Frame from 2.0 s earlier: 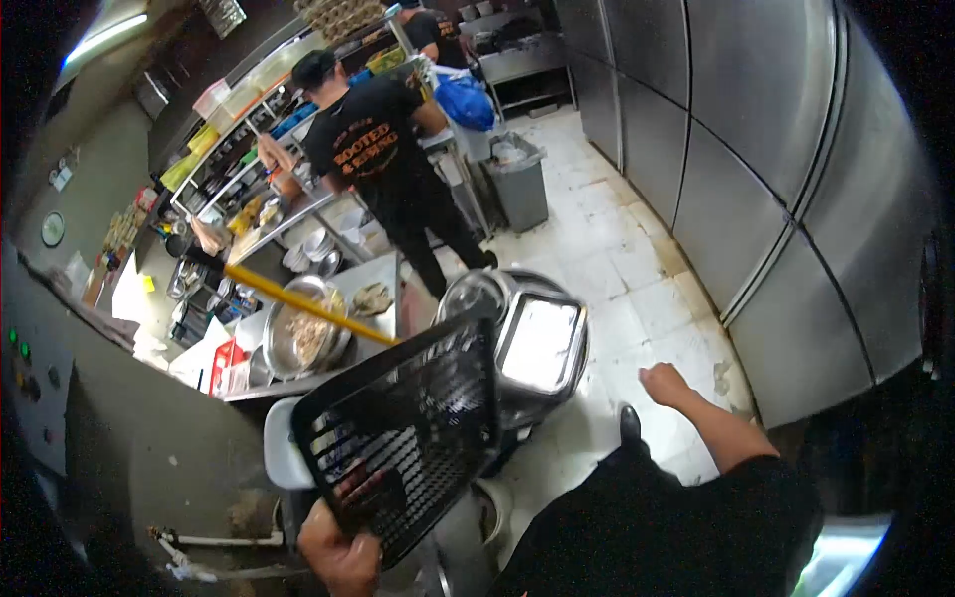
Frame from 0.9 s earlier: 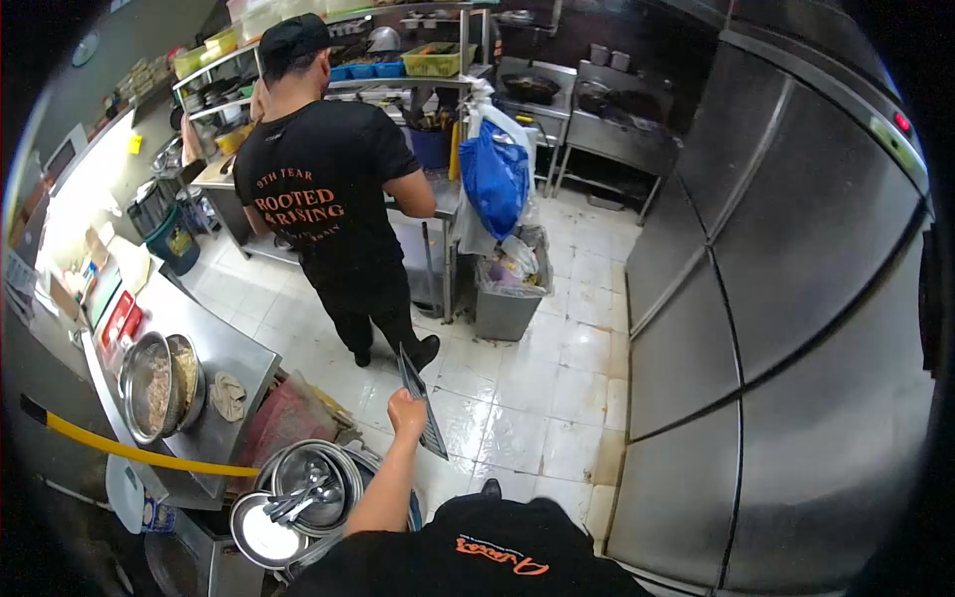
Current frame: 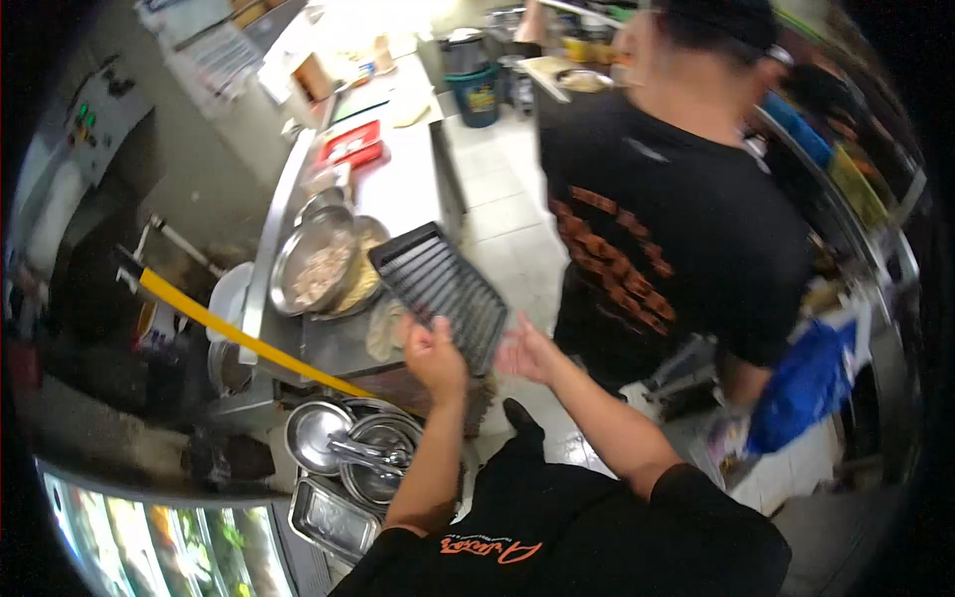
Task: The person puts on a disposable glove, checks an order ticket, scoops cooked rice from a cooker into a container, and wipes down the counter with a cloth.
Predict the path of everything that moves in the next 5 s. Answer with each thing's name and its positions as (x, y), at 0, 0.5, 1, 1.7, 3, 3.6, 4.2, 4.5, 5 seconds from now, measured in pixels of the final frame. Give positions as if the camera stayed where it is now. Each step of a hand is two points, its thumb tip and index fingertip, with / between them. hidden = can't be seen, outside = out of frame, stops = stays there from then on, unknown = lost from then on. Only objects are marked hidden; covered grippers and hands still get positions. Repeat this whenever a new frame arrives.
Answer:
black perforated tray: (440, 296) (444, 172) (400, 208) (391, 211) stops
red plastic basket with cups: (352, 146) (352, 146) (352, 146) (352, 146) (344, 163) (337, 179) stops
clear rectangular food container: (409, 110) (409, 110) (409, 110) (409, 110) (409, 110) (406, 108) (393, 135) stops
translucent container lid: (409, 107) (409, 107) (409, 107) (409, 107) (409, 107) (404, 108) (393, 139) stops
left hand: (442, 322)/(433, 346) (358, 306)/(365, 320) (384, 205)/(387, 221) (365, 157)/(369, 162) (360, 154)/(361, 161) (397, 113)/(394, 120) (403, 143)/(396, 149) stops
right hand: (520, 317)/(499, 336) (482, 159)/(484, 161) (426, 181)/(430, 194) (422, 130)/(425, 135) (358, 113)/(345, 116) (415, 90)/(415, 87) (403, 108)/(392, 112) stops

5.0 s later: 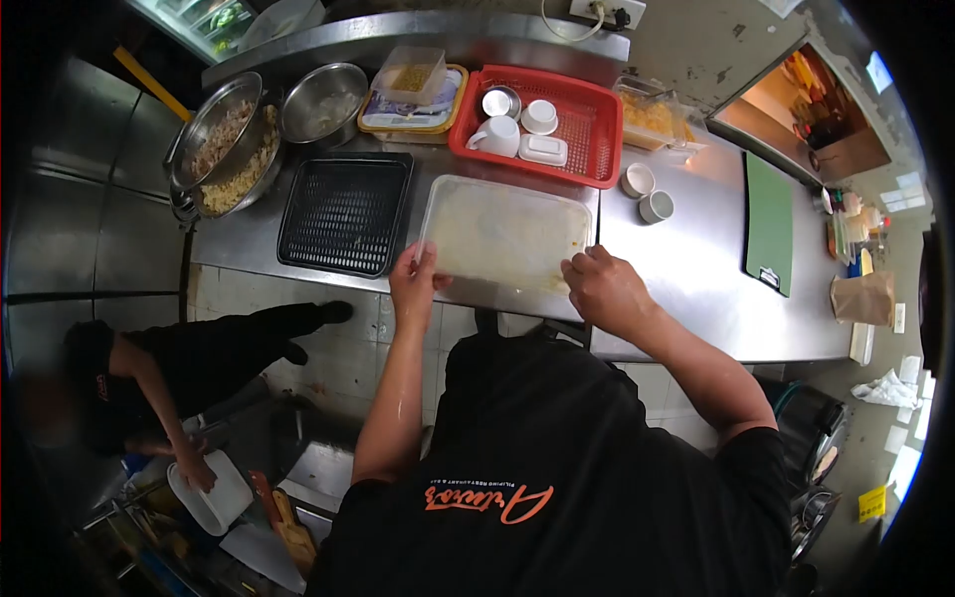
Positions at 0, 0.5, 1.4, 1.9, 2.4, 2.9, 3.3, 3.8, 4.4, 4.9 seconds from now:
translucent container lid: (506, 234) (508, 186) (538, 166) (546, 161) (546, 161) hidden hidden hidden hidden hidden
metal spoon: hidden (513, 231) (529, 219) (563, 206) hidden hidden hidden hidden hidden hidden
round steel rice cooker lid: (828, 455) (828, 455) (828, 455) (828, 455) (828, 455) (828, 455) (828, 455) (828, 455) (818, 440) (808, 447)
left hand: (438, 252)/(424, 242) (452, 262)/(428, 247) (488, 204)/(490, 206) (528, 224)/(525, 212) (672, 252)/(654, 264) (739, 450)/(752, 431) (796, 404)/(796, 382) (844, 423)/(837, 402) (842, 424)/(835, 404) (834, 428)/(826, 409)
right hand: (583, 287)/(570, 269) (606, 187)/(593, 173) (597, 211)/(598, 202) (635, 182)/(643, 159) (781, 414)/(763, 429) (740, 468)/(732, 465) (793, 473)/(786, 474) (829, 484)/(819, 491) (832, 462)/(825, 455) (830, 464)/(821, 465)

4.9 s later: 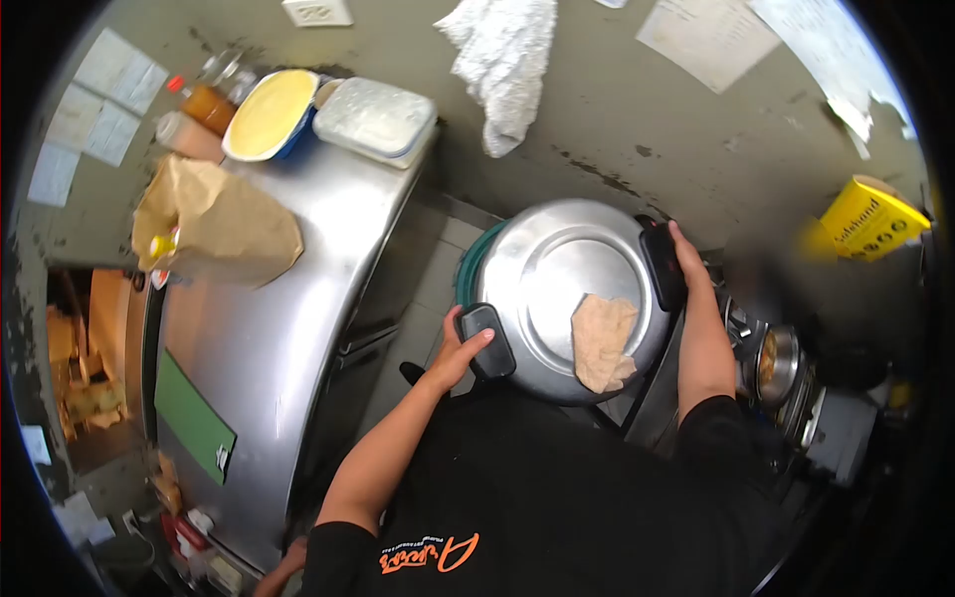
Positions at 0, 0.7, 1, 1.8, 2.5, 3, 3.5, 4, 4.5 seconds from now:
round steel rice cooker lid: (573, 300) (582, 299) (643, 302) (579, 296) stops
beige cloth: (603, 342) (630, 336) (679, 325) (600, 308) (588, 323) (591, 326) (589, 324) (606, 318) (606, 318)
black power cord with plug: hidden hidden hidden hidden hidden hidden (539, 158) (440, 130) (363, 121)
left hand: (489, 332)/(460, 307) (502, 317)/(495, 350) (600, 320)/(575, 345) (588, 308)/(597, 288) (628, 231)/(636, 242) (631, 248)/(628, 254) (551, 174)/(521, 179) (437, 130)/(451, 152) (290, 34)/(314, 33)
right hand: (671, 220)/(665, 229) (622, 316)/(639, 284) (684, 312)/(684, 290) (616, 318)/(614, 317) (608, 330)/(614, 313) (604, 318)/(609, 310) (607, 322)/(612, 314) (463, 217)/(479, 192) (450, 190)/(448, 181)

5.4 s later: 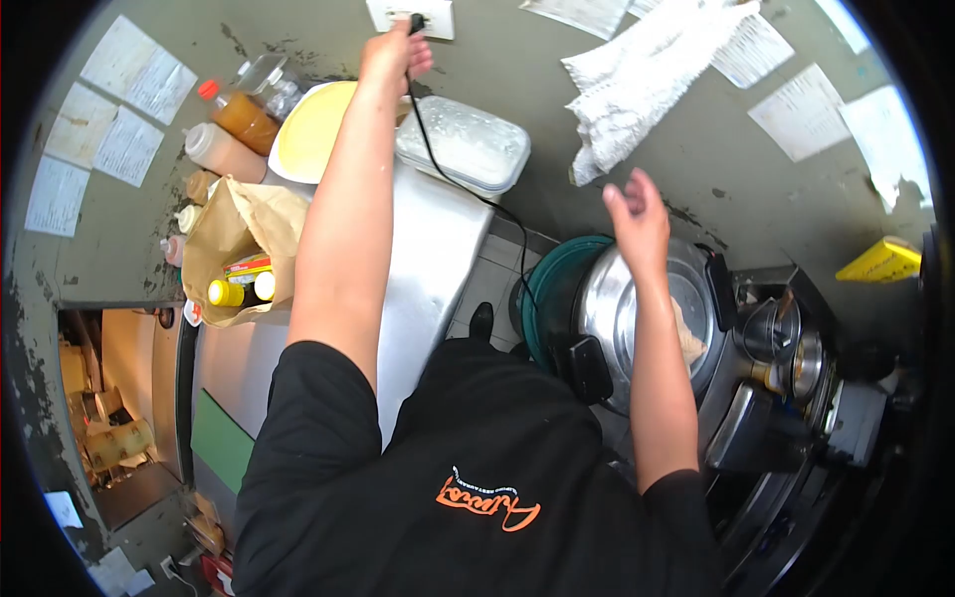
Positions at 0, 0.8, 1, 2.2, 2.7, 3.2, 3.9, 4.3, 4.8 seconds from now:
large steel rice cooker: (642, 328) (642, 328) (635, 325) (622, 310) (638, 318) stops
round steel rice cooker lid: (660, 324) (660, 324) (645, 322) (659, 316) (659, 316) (659, 316) (659, 316) (656, 317) (657, 363)
black power cord with plug: (455, 179) (530, 141) (529, 149) (521, 198) (514, 206) (455, 89) stops
white towel: (649, 78) (649, 78) (649, 78) (649, 78) (610, 131) (652, 168) (634, 153) (646, 117) (646, 117)
left hand: (404, 19)/(416, 36) (520, 104)/(525, 105) (523, 99)/(522, 102) (520, 85)/(516, 96) (450, 79)/(461, 92) (560, 112)/(556, 90) (649, 129)/(645, 115) (575, 306)/(570, 288) (442, 489)/(435, 482)
right hand: (610, 192)/(636, 173) (641, 256)/(647, 246) (711, 296)/(728, 293) (550, 338)/(548, 321) (587, 176)/(600, 186) (675, 198)/(662, 182) (676, 224)/(623, 205) (661, 343)/(666, 319) (609, 352)/(602, 326)

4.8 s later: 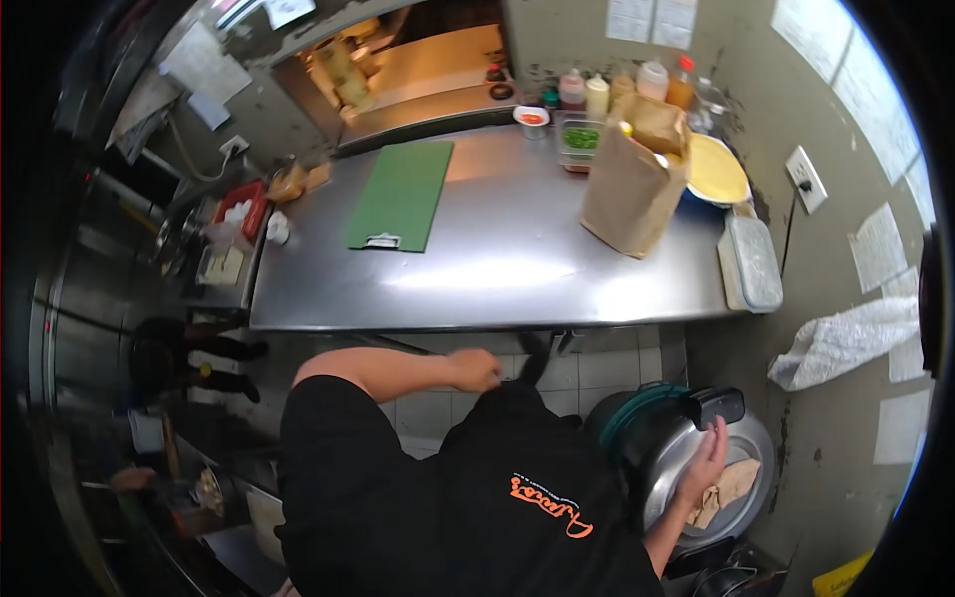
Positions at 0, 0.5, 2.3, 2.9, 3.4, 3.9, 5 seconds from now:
left hand: (495, 381)/(494, 374) (364, 226)/(338, 227) (290, 274)/(294, 281) (405, 464)/(406, 464) (344, 440)/(349, 444) (335, 461)/(338, 461) (227, 389)/(232, 396)
right hand: (709, 434)/(719, 419) (488, 325)/(504, 304) unknown

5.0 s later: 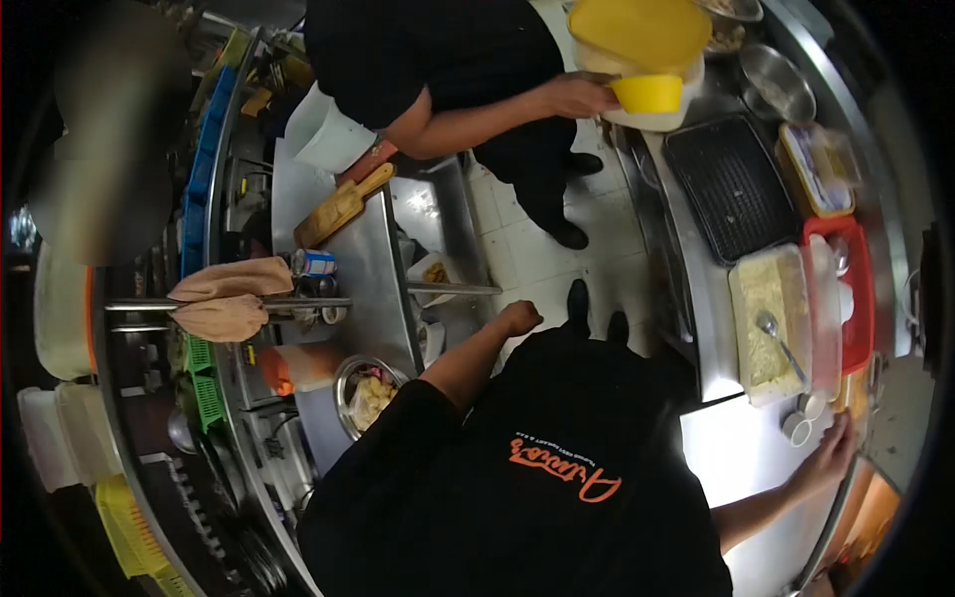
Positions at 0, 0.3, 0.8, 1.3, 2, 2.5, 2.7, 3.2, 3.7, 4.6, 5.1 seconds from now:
metal spoon: (779, 342) (779, 342) (781, 349) (773, 348) (773, 304) hidden hidden hidden hidden hidden hidden
left hand: (541, 318)/(532, 318) (524, 266)/(523, 271) (502, 289)/(500, 292) (568, 241)/(567, 242) (598, 339)/(591, 329) (636, 542)/(631, 522) (635, 548)/(631, 533) outside outside outside outside
right hand: (842, 415)/(846, 407) (798, 341)/(805, 334) (804, 383)/(807, 375) (804, 384)/(815, 385) (528, 509)/(524, 509) outside/(566, 595) outside outside outside outside outside

